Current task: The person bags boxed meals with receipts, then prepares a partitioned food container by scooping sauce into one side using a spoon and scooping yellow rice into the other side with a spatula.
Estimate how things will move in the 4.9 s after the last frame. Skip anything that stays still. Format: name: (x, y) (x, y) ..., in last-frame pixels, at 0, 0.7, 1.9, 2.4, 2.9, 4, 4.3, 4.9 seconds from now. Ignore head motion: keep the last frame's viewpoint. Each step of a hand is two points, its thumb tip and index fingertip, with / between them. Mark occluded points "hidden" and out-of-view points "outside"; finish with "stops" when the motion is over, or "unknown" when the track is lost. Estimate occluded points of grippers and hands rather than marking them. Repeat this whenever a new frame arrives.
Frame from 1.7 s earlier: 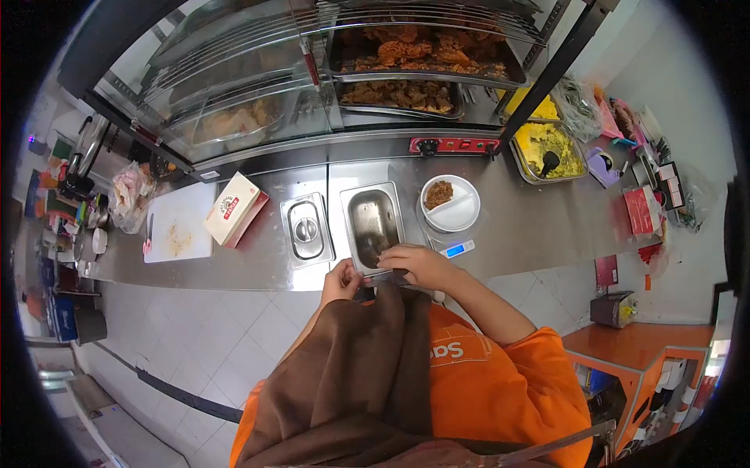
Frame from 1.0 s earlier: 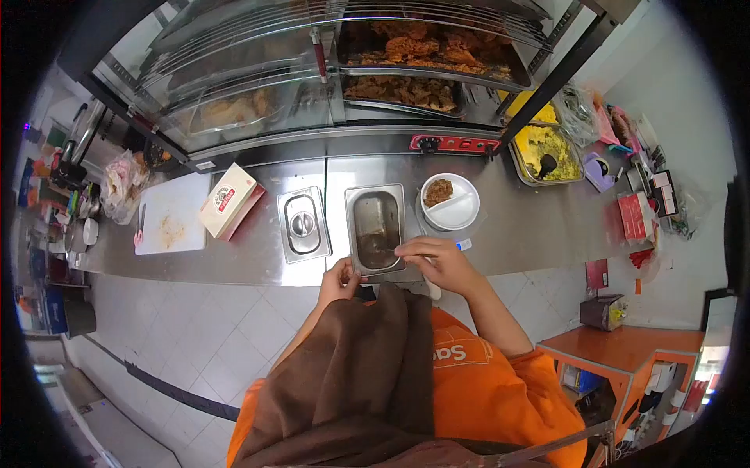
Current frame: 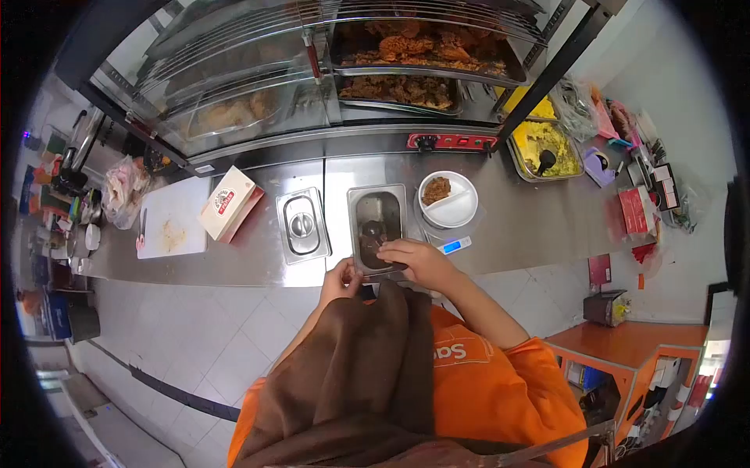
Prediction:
dark long-handled sauce spoon: (383, 247) (389, 260) (415, 230) (493, 192) (485, 195) (381, 241) (387, 244) (386, 257)
right hand: (403, 265)/(384, 256) (392, 263)/(387, 259) (442, 225)/(432, 224) (521, 194)/(515, 188) (493, 204)/(491, 199) (395, 256)/(388, 250) (399, 254)/(392, 244) (398, 261)/(389, 257)

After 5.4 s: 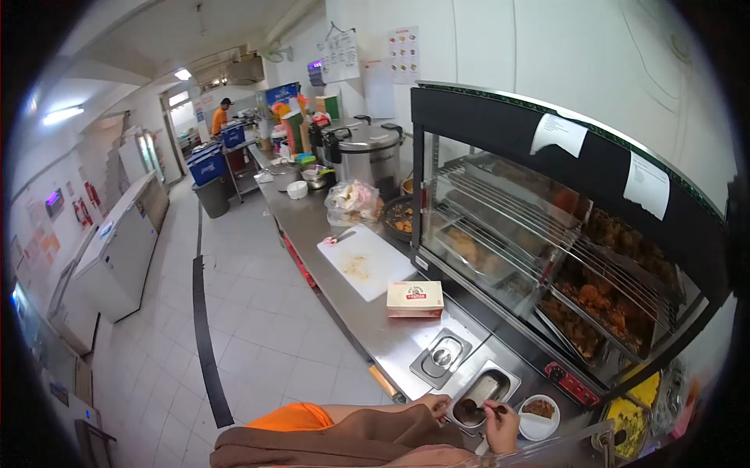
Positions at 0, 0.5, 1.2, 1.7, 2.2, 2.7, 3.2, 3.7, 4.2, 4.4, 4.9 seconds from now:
small steel sauce pan: (483, 395) (483, 397) (488, 405) (498, 388) (496, 385) (503, 376) (533, 369) (540, 376) (552, 379) (559, 372) (527, 366)
dark long-handled sauce spoon: (483, 409) (477, 405) (503, 420) (547, 418) (558, 423) (555, 414) (541, 391) (548, 391) (555, 408) (573, 412) (566, 420)
left hand: (447, 411)/(452, 407) (448, 414)/(452, 409) (448, 421)/(456, 414) (462, 407)/(470, 400) (460, 404)/(467, 398) (467, 396)/(472, 389) (489, 390)/(498, 383) (497, 399)/(505, 391) (511, 398)/(517, 392) (520, 394)/(524, 387) (491, 391)/(494, 385)
right hand: (489, 409)/(488, 405) (479, 413)/(477, 408) (517, 416)/(515, 413) (569, 438)/(566, 432) (554, 437)/(557, 431) (569, 431)/(570, 423) (537, 413)/(537, 399) (548, 405)/(552, 393) (572, 421)/(568, 416) (589, 431)/(586, 424) (567, 428)/(569, 423)

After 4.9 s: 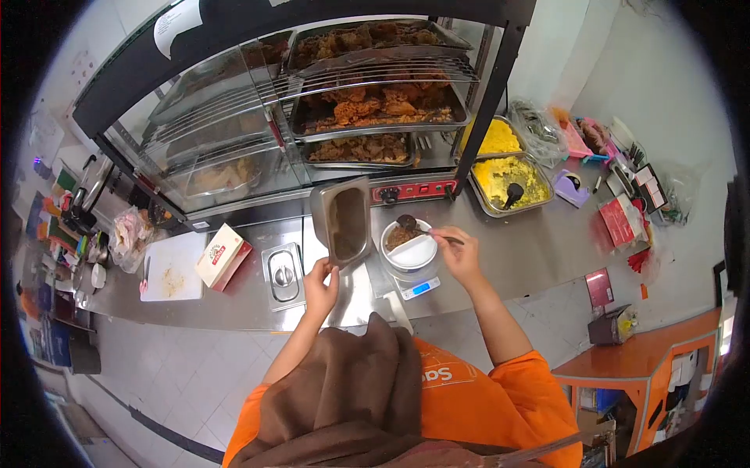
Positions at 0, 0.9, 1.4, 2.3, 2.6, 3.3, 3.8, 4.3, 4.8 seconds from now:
small steel sauce pan: (343, 220) (332, 249) (332, 223) (417, 185) (424, 198) (346, 215) (324, 254) (323, 261) (323, 261)
dark long-handled sauce spoon: (429, 232) (415, 233) (414, 216) (434, 234) (436, 241) (440, 231) (344, 278) (321, 295) (321, 295)
steel pan lid: (284, 276) (284, 276) (284, 276) (284, 276) (284, 276) (284, 276) (284, 276) (282, 273) (299, 252)
left hand: (335, 269)/(332, 262) (329, 290)/(326, 284) (324, 272)/(320, 261) (383, 231)/(384, 221) (386, 237)/(389, 226) (336, 262)/(331, 254) (314, 291)/(312, 283) (285, 278)/(280, 274) (297, 252)/(292, 246)
right hand: (439, 238)/(435, 232) (422, 235)/(417, 232) (440, 215)/(434, 207) (444, 251)/(436, 242) (441, 252)/(435, 244) (452, 236)/(448, 232) (351, 294)/(342, 272) (428, 336)/(428, 334) (456, 343)/(455, 348)

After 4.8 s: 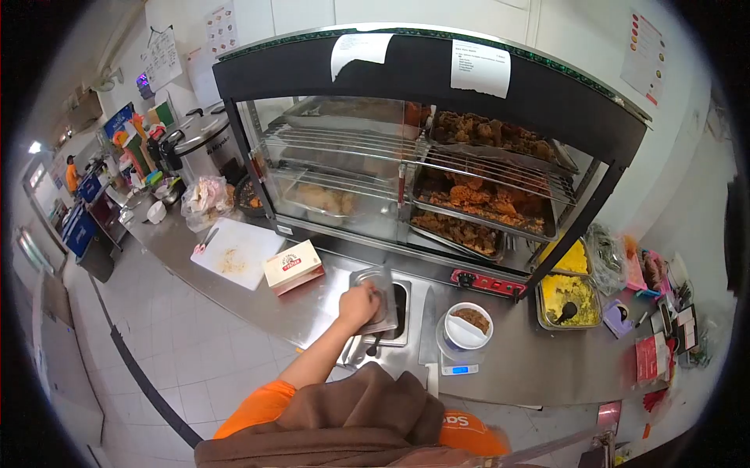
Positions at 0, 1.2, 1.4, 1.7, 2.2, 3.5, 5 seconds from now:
steel pan lid: (374, 297) (389, 307) stops
round white partitioned food container: (468, 325) (474, 318) (509, 315) (540, 346) stops
white printed receipt: (480, 68) (480, 68) (480, 68) (480, 68) (480, 68) (490, 374) (556, 291)
left hand: (375, 297)/(372, 290) (303, 394)/(302, 396) (331, 404)/(330, 409) (332, 388)/(333, 394) (315, 378)/(318, 385) (488, 373)/(489, 363) (546, 311)/(535, 299)
right hand: (469, 426)/(466, 431) (498, 327)/(497, 329) (530, 327)/(525, 330) (556, 358)/(555, 359) (533, 337)/(540, 321) (515, 411)/(514, 392) (582, 305)/(583, 299)

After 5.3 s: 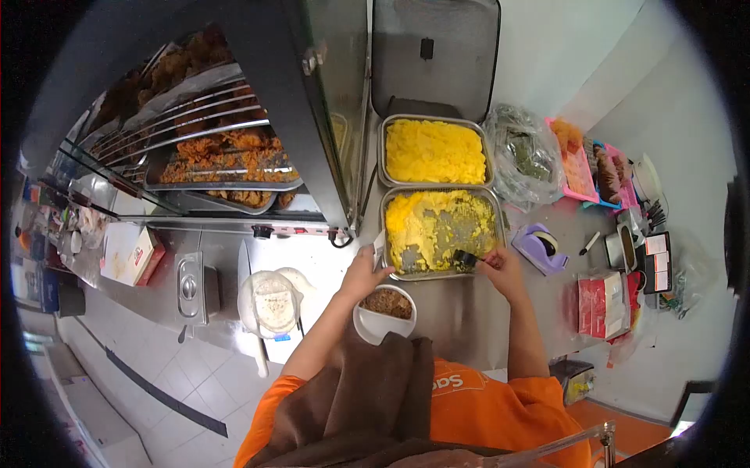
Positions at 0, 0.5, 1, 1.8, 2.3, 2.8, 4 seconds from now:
white printed receipt: (379, 248) (380, 251) (384, 258) (365, 244) (369, 247) (366, 246) (335, 275)
black spatula: (465, 260) (452, 247) (401, 236) (407, 256) (404, 247) (400, 268) (442, 253)
steel tray partly filled with yellow food: (442, 233) (441, 233) (443, 229) (441, 237) (442, 239) (442, 240) (439, 248)
left hand: (392, 270)/(373, 250) (391, 272)/(375, 253) (389, 276)/(381, 247) (382, 260)/(376, 255) (384, 265)/(375, 260) (384, 264)/(378, 260) (289, 294)/(345, 275)
right hand: (482, 264)/(488, 263) (458, 260)/(462, 248) (410, 251)/(411, 238) (418, 266)/(408, 247) (420, 264)/(413, 244) (416, 282)/(407, 261) (452, 255)/(456, 259)

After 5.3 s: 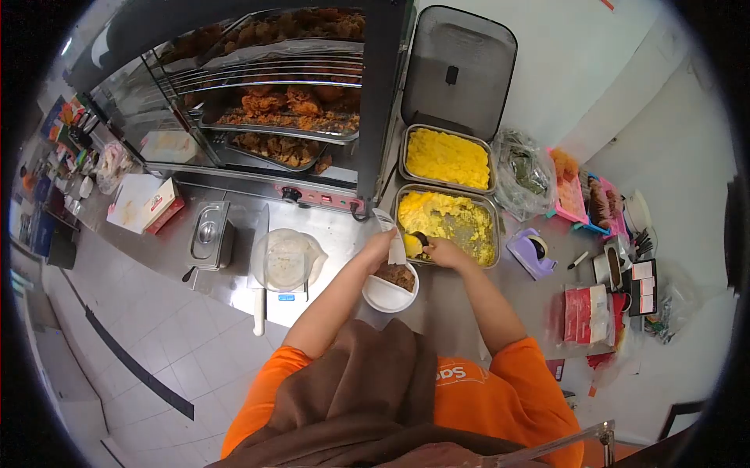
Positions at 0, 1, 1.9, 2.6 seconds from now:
white printed receipt: (390, 238) (328, 257) (321, 266) (311, 257)
black spatula: (418, 242) (404, 266) (385, 285) (387, 290)
left hand: (395, 229)/(403, 237) (324, 251)/(337, 244) (314, 263)/(326, 250) (306, 255)/(317, 244)
right hand: (423, 249)/(426, 245) (416, 275)/(412, 275) (397, 306)/(395, 283) (398, 308)/(400, 288)

